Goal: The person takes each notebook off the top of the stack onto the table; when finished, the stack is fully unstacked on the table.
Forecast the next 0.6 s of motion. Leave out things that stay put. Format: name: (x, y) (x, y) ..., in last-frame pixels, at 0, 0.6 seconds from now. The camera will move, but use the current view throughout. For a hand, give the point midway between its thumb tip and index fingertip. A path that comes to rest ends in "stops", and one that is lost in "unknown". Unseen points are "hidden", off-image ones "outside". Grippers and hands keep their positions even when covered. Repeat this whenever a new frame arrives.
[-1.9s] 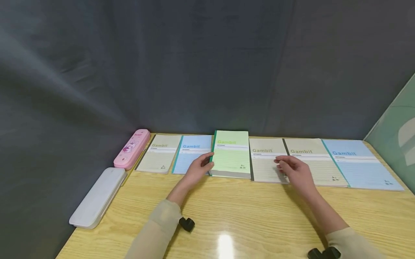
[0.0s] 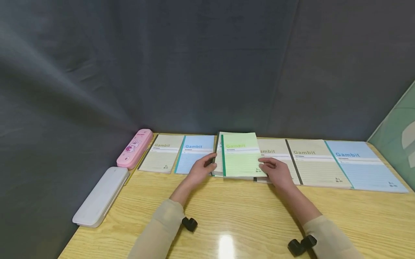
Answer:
green Gambit notebook: (242, 154) (260, 162)
right hand: (264, 162) (284, 171)

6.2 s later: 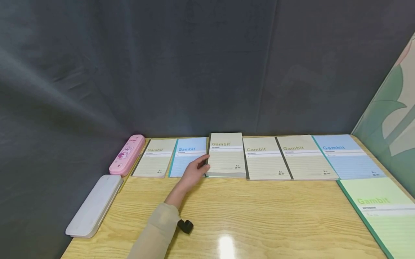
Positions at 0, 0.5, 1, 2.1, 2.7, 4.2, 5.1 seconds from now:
beige Gambit notebook: (226, 153) (226, 153) (226, 153) (226, 153) (226, 153) (241, 161) (262, 178)

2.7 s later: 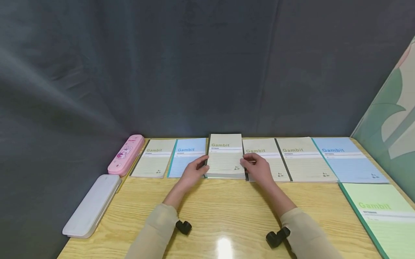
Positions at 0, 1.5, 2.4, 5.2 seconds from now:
beige Gambit notebook: (226, 154) (240, 162) (262, 179) hidden
right hand: (247, 159) (261, 169) (285, 188) unknown

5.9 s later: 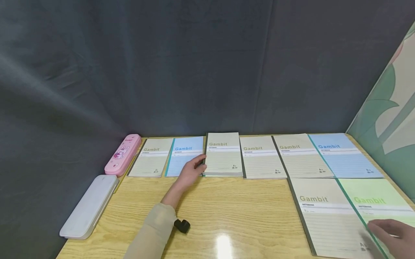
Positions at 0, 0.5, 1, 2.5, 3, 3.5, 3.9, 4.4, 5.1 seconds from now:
beige Gambit notebook: (224, 153) (224, 153) (224, 153) (224, 153) (224, 153) (228, 157) (231, 161) (237, 169) (254, 186)

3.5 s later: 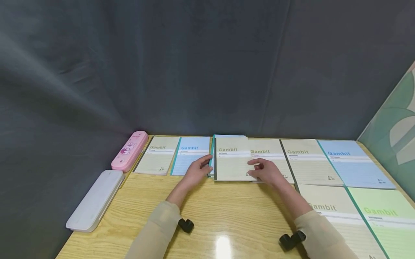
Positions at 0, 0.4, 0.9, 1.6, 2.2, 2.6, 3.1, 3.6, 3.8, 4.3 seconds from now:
beige Gambit notebook: (234, 159) (237, 163) (243, 171) (260, 189) (270, 202) (276, 209) (283, 216) (285, 219) stops
right hand: (253, 169) (255, 174) (261, 182) (280, 202) (292, 216) (298, 224) (305, 233) (308, 238) stops

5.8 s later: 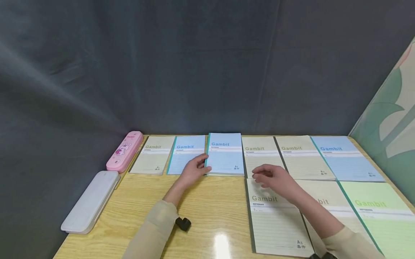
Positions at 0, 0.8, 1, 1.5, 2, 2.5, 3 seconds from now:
blue Gambit notebook: (225, 153) (225, 153) (225, 153) (225, 153) (221, 153) (217, 158) (213, 168)
left hand: (215, 160) (215, 160) (214, 160) (215, 159) (211, 160) (207, 165) (204, 176)
right hand: (258, 175) (245, 158) stops

